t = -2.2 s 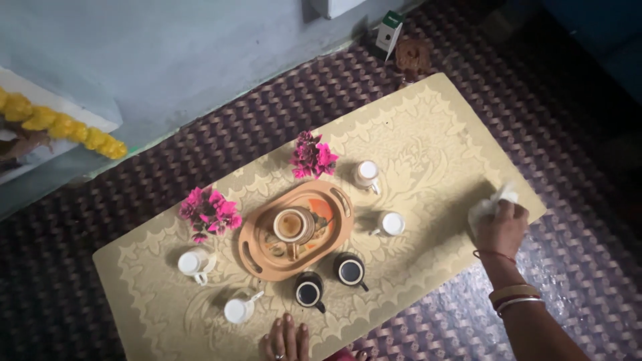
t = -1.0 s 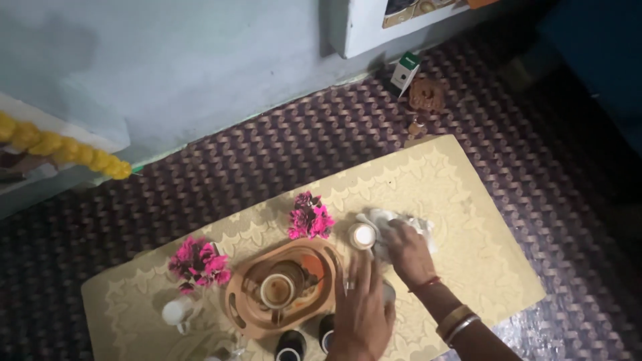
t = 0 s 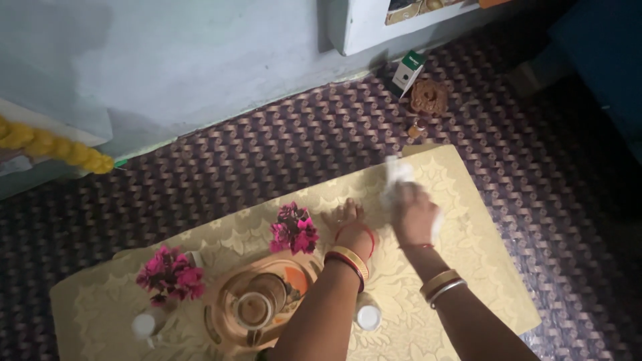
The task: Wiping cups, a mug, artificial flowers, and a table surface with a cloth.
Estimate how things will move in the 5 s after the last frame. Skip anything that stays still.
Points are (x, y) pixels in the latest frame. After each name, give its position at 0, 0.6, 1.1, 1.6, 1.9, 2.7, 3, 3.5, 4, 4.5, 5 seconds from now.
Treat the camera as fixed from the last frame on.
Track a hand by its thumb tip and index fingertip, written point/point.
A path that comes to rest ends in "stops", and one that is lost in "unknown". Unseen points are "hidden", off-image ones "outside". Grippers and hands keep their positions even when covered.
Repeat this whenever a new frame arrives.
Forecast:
white cloth: (403, 191) (380, 185) (452, 177) (560, 298) (491, 282) (488, 195) (461, 182) (501, 251) (480, 327) outside outside
left hand: (373, 232)/(360, 204) (368, 241)/(357, 207) (364, 235)/(354, 210) (379, 231)/(368, 206) (460, 263)/(450, 218) (428, 267)/(440, 228) (435, 261)/(439, 226) (385, 228)/(388, 196) outside/(365, 335) outside outside
right hand: (393, 206)/(395, 186) (397, 203)/(383, 185) (451, 195)/(448, 182) (545, 307)/(555, 304) (492, 316)/(494, 292) (473, 216)/(483, 204) (463, 185)/(462, 177) (493, 257)/(496, 254) (462, 335)/(472, 323) outside outside

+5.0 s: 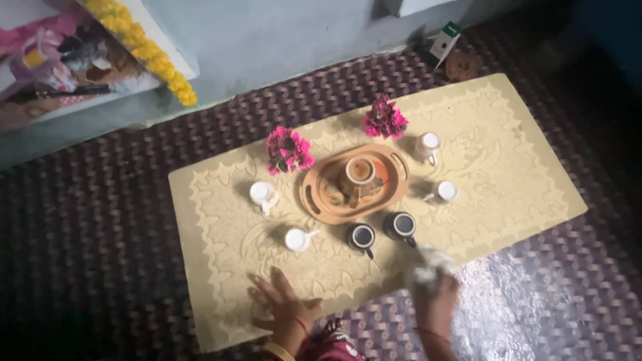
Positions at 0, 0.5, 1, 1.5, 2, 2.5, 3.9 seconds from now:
white cloth: (429, 271) (355, 289) (258, 300) (228, 235) (207, 197) (216, 129) (320, 122)
left hand: (325, 302)/(279, 268) (313, 324)/(266, 284) (248, 321)/(215, 268) (239, 332)/(216, 270) (239, 332)/(215, 271) (241, 318)/(220, 268) (284, 145)/(279, 132)
right hand: (420, 283)/(437, 270) (340, 310)/(345, 290) (264, 314)/(264, 289) (212, 257)/(212, 233) (198, 219)/(188, 194) (221, 161)/(217, 135) (322, 129)/(325, 122)

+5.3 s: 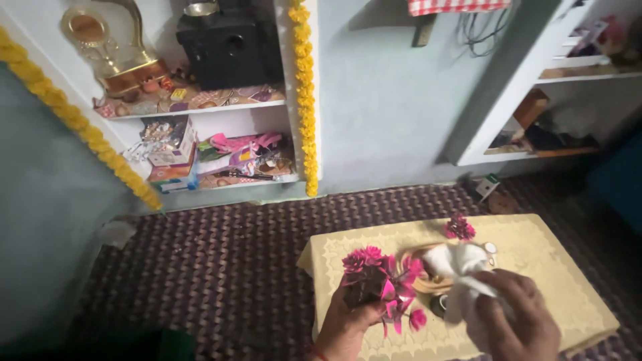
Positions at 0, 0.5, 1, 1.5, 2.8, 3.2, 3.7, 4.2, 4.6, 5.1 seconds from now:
white cloth: (461, 281) outside outside outside outside (624, 358) outside outside outside outside
pink artificial flowers in a white pot: (383, 285) (490, 331) outside outside outside outside outside outside outside outside
left hand: (381, 306)/(379, 277) (472, 355)/(466, 297) outside/(627, 343) outside outside outside outside outside outside outside
right hand: (487, 300)/(477, 281) (550, 345)/(528, 313) outside outside outside outside/(615, 353) outside outside outside outside

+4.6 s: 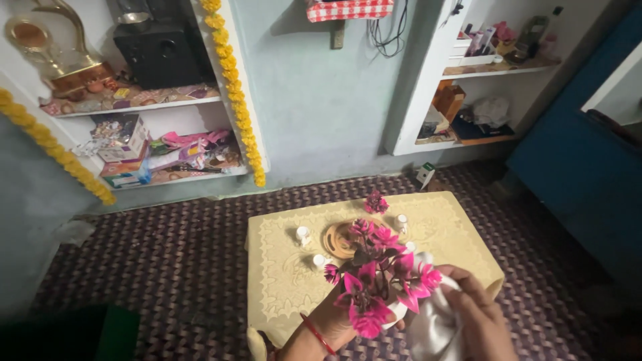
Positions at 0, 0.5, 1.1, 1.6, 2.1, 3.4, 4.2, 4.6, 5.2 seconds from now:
white cloth: (433, 316) (337, 329) (375, 272) (359, 278) (344, 303) (328, 294) (376, 281) (349, 319) (380, 296)
pink artificial flowers in a white pot: (381, 277) (347, 265) (314, 263) (317, 255) (328, 246) (340, 248) (334, 257) (335, 253) (323, 258)
left hand: (368, 309)/(387, 270) (338, 296)/(347, 252) (315, 300)/(329, 262) (317, 292)/(332, 261) (323, 272)/(337, 229) (335, 257)/(336, 239) (333, 280)/(335, 252) (331, 275)/(334, 248) (323, 265)/(337, 243)
right hand: (453, 293)/(442, 270) (340, 313)/(351, 276) (391, 289)/(391, 261) (372, 293)/(378, 274) (367, 282)/(372, 258) (342, 318)/(335, 287) (393, 277)/(388, 251) (393, 290)/(396, 272) (400, 281)/(402, 266)

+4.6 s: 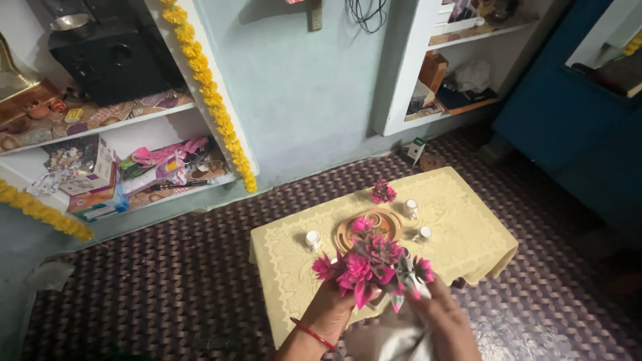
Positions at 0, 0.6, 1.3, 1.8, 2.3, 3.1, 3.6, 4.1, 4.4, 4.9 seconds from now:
white cloth: (393, 331) (422, 303) (393, 303) (399, 309) (380, 329) (386, 331) (438, 311) (457, 315) (451, 313) (488, 296)
pink artificial flowers in a white pot: (373, 267) (364, 276) (384, 256) (386, 262) (387, 271) (391, 267) (387, 265) (417, 265) (428, 266) (439, 260)
left hand: (375, 293)/(370, 260) (369, 286)/(375, 256) (376, 272)/(385, 250) (395, 291)/(389, 247) (366, 276)/(386, 260) (395, 302)/(391, 258) (392, 295)/(381, 256) (426, 292)/(417, 253) (439, 290)/(431, 251) (447, 291)/(442, 251)
right hand: (437, 295)/(433, 273) (443, 285)/(440, 267) (384, 298)/(404, 264) (382, 309)/(416, 267) (411, 299)/(411, 274) (419, 295)/(417, 272) (462, 304)/(472, 280) (460, 331)/(458, 319) (481, 299)/(472, 297) (506, 293)/(515, 277)

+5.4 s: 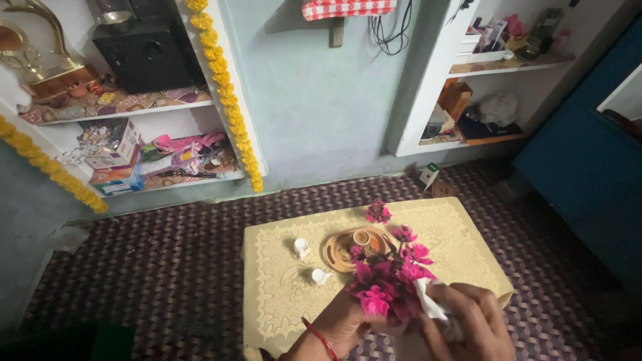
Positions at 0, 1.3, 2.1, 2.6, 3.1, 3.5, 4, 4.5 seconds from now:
white cloth: (429, 313) (454, 325) (456, 313) (441, 312) (465, 317) (465, 316) (406, 345) (402, 336)
pink artificial flowers in a white pot: (389, 279) (397, 284) (402, 300) (403, 289) (404, 291) (398, 277) (400, 281) (403, 264)
left hand: (394, 317)/(402, 280) (397, 315)/(403, 271) (396, 322)/(397, 263) (410, 308)/(400, 263) (404, 306)/(397, 269) (407, 309)/(404, 275) (410, 312)/(408, 276) (415, 294)/(411, 269)
right hand: (422, 315)/(437, 292) (453, 310)/(460, 296) (475, 311)/(467, 302) (462, 313)/(454, 293) (483, 300)/(480, 287) (479, 288)/(473, 273) (432, 291)/(425, 271) (426, 297)/(425, 274)

